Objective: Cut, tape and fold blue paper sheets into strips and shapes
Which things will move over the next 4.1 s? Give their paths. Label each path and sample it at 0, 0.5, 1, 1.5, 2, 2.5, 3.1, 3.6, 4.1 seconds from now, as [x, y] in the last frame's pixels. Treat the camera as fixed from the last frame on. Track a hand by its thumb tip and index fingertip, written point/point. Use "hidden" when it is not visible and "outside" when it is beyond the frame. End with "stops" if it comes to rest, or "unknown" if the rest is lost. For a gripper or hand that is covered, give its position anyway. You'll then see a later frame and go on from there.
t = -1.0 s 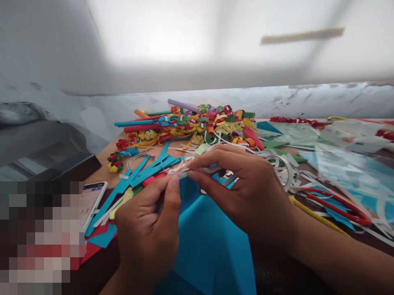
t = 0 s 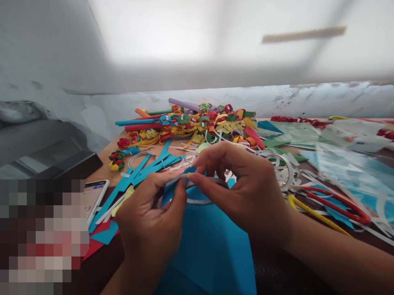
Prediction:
small blue paper sheet: [194, 238] [195, 237] [194, 238] [195, 233] [192, 232] [189, 229] [192, 239] stops
thin roll of double-sided tape: [201, 190] [205, 196] [208, 194] [209, 191] [209, 190] [214, 166] [205, 192] [212, 188] [211, 195]
left hand: [184, 177]/[185, 174] [180, 176]/[184, 167] [188, 179]/[191, 173] [181, 172]/[191, 191] [183, 169]/[190, 175] [177, 167]/[183, 174] [181, 178]/[183, 178] [186, 180]/[192, 180] [185, 180]/[189, 177]
right hand: [191, 176]/[193, 169] [184, 184]/[188, 188] [184, 180]/[191, 183] [186, 176]/[193, 181] [185, 173]/[193, 175] [190, 171]/[196, 168] [185, 196]/[200, 182] [182, 196]/[188, 189] [178, 197]/[195, 189]

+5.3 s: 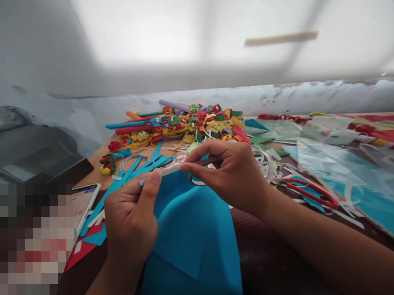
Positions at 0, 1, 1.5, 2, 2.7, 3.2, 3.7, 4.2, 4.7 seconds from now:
small blue paper sheet: [175, 223] [178, 217] [180, 219] [175, 219] [163, 249] [170, 241] [168, 236] [172, 238] [173, 229]
thin roll of double-sided tape: [204, 170] [207, 163] [206, 165] [204, 167] [200, 187] [198, 188] [196, 189] [195, 190] [198, 176]
left hand: [167, 169]/[158, 206] [175, 173]/[172, 179] [190, 176]/[185, 178] [170, 175]/[165, 184] [151, 222]/[155, 211] [178, 215]/[166, 228] [178, 202]/[167, 208] [171, 192]/[164, 204] [182, 197]/[173, 208]
right hand: [175, 168]/[185, 167] [184, 161]/[186, 155] [186, 169]/[179, 162] [184, 175]/[181, 162] [181, 192]/[171, 181] [184, 196]/[177, 187] [178, 192]/[181, 186] [174, 192]/[184, 192] [178, 181]/[185, 179]

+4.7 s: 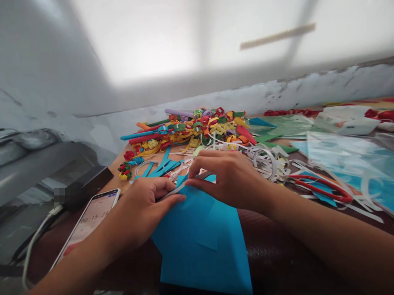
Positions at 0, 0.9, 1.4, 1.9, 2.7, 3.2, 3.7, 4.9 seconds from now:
small blue paper sheet: [183, 223] [176, 234] [180, 239] [178, 236] [184, 244] [214, 241] [206, 247] [204, 254]
thin roll of double-sided tape: [203, 176] [206, 180] [200, 186] [207, 184] [211, 187] [209, 175] [205, 188] [207, 188]
scissors with red and yellow handles: [309, 189] [309, 189] [309, 189] [309, 189] [309, 189] [309, 189] [304, 197] [325, 237]
left hand: [189, 196]/[183, 206] [176, 212]/[175, 215] [197, 200]/[191, 211] [190, 190]/[187, 203] [192, 196]/[190, 216] [209, 197]/[201, 205] [208, 198]/[207, 209] [210, 203]/[206, 211]
right hand: [186, 182]/[192, 180] [188, 193]/[189, 181] [188, 196]/[189, 188] [190, 191]/[197, 190] [189, 188]/[200, 187] [216, 116]/[213, 122] [301, 198]/[308, 193] [333, 282]/[308, 246]

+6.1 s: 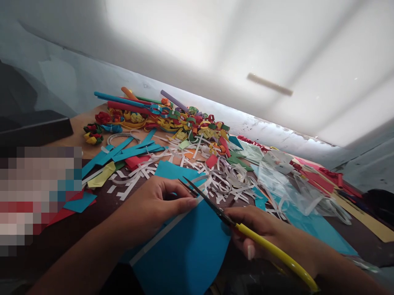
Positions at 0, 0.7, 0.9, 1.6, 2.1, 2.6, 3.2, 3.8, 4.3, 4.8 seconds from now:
small blue paper sheet: [182, 247] [187, 242] [187, 242] [188, 243] [188, 246] [182, 242] [183, 244] [184, 221] [203, 174] [187, 187]
thin roll of double-sided tape: [198, 183] [204, 185] [204, 186] [202, 184] [193, 182] [183, 169] [183, 169] [185, 153] hidden hidden
scissors with red and yellow handles: [240, 228] [238, 229] [237, 229] [237, 228] [249, 239] [294, 235] [257, 190] stops
left hand: [204, 198]/[193, 209] [201, 199]/[192, 209] [202, 200]/[192, 209] [202, 199]/[194, 209] [202, 201]/[194, 211] [199, 191]/[192, 203] [204, 197]/[193, 208] [193, 172]/[184, 183] [186, 174]/[177, 178] unknown
right hand: [238, 249]/[229, 247] [238, 250]/[232, 258] [237, 252]/[233, 256] [246, 269]/[235, 254] [285, 274]/[234, 271] [348, 286]/[248, 251] [211, 172]/[209, 188] [181, 155]/[189, 161] [207, 134]/[207, 144] [177, 166]/[176, 168]

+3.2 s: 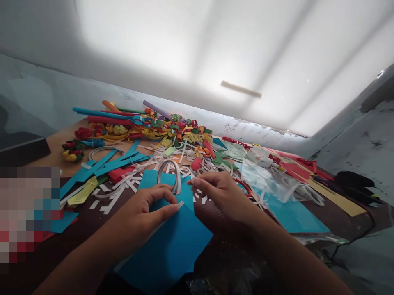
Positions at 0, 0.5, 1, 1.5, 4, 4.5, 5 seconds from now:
small blue paper sheet: [167, 247] [169, 226] [185, 179] [171, 193] hidden hidden [155, 217]
thin roll of double-sided tape: [169, 177] [170, 162] hidden hidden [174, 168] stops
left hand: [185, 201]/[177, 213] [174, 179]/[168, 191] [169, 181]/[162, 186] unknown
right hand: [191, 177]/[193, 192] [165, 164]/[173, 168] [186, 142]/[188, 151] [159, 175]/[159, 177] [179, 190]/[186, 163] [228, 164]/[227, 159] [175, 233]/[168, 229]

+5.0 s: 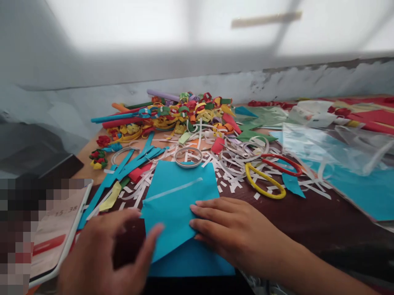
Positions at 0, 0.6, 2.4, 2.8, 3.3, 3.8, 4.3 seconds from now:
small blue paper sheet: [174, 217] [177, 212] [173, 214] [176, 209] [177, 209] [179, 204] [176, 206]
left hand: [156, 228]/[146, 209] [168, 233]/[170, 242] unknown
right hand: [198, 233]/[191, 227] [193, 219]/[203, 223] [198, 236]/[191, 232] [191, 219]/[194, 223] [196, 209]/[202, 216] [212, 201]/[217, 203] [186, 242]/[183, 216]

